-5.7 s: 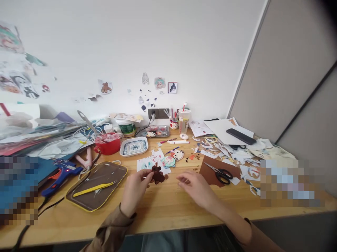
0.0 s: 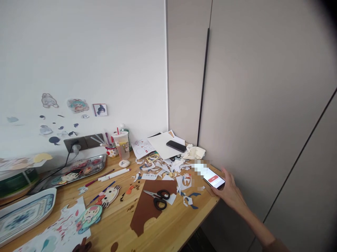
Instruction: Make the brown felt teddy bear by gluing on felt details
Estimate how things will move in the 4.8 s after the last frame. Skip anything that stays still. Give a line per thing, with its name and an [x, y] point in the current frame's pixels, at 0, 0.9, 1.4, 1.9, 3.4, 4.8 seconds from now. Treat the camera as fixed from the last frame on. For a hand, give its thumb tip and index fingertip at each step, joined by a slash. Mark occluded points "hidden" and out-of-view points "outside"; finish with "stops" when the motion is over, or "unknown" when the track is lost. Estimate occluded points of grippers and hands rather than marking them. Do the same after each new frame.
brown felt teddy bear: hidden hidden hidden [86, 224] outside outside
smartphone with lit screen: [211, 176] [217, 174] [217, 176] [203, 166] stops
larger round brown felt pad: [114, 246] [114, 246] [114, 246] hidden [117, 242] outside
right hand: [214, 184]/[222, 167] [220, 182]/[229, 166] [223, 184]/[233, 172] [86, 235]/[85, 235] [114, 241]/[108, 247] outside

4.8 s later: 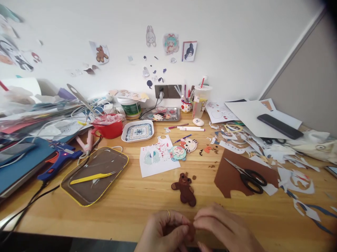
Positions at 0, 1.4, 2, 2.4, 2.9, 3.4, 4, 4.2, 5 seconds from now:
larger round brown felt pad: [192, 228] [185, 197] [183, 199] [183, 200] [183, 200] [191, 201] stops
left hand: [193, 225]/[191, 230] [180, 205]/[178, 196] [179, 205]/[178, 196] [178, 206]/[177, 195] [173, 204]/[177, 194] [176, 207]/[179, 197] [176, 207]/[180, 197] [177, 208]/[180, 198] [173, 207]/[177, 198]
right hand: [205, 232]/[195, 231] [203, 205]/[193, 196] [200, 214]/[187, 197] unknown

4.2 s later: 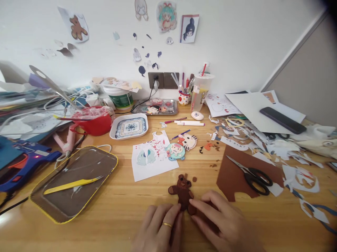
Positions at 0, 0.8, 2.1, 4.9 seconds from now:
left hand: [176, 216]/[179, 205] [172, 215]/[176, 206] [186, 241]/[193, 239] unknown
right hand: [201, 214]/[191, 205] [199, 179]/[192, 177] [196, 238]/[181, 235] unknown

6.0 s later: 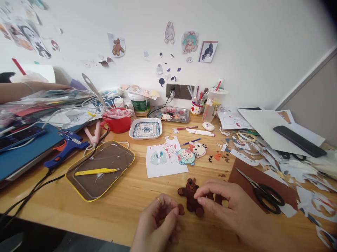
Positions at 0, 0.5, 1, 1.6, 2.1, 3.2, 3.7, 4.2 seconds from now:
smaller round brown felt pad: [181, 209] [187, 205] hidden hidden hidden [190, 209] stops
left hand: [182, 207]/[179, 212] [188, 204]/[184, 210] [178, 208]/[181, 210] [184, 215]/[187, 205] [185, 214]/[188, 204] [186, 215]/[185, 205] unknown
right hand: [198, 198]/[195, 206] [193, 202]/[191, 212] [198, 201]/[199, 209] [197, 204]/[201, 212] [195, 202]/[197, 210] [217, 199]/[213, 205] [237, 182]/[231, 181] [242, 198]/[233, 197]

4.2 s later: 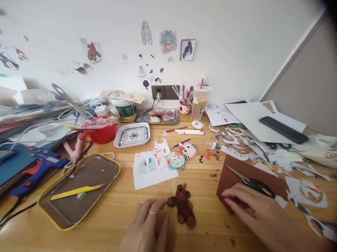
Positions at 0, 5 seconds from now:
right hand: [233, 199]/[225, 198] [206, 189]/[194, 188]

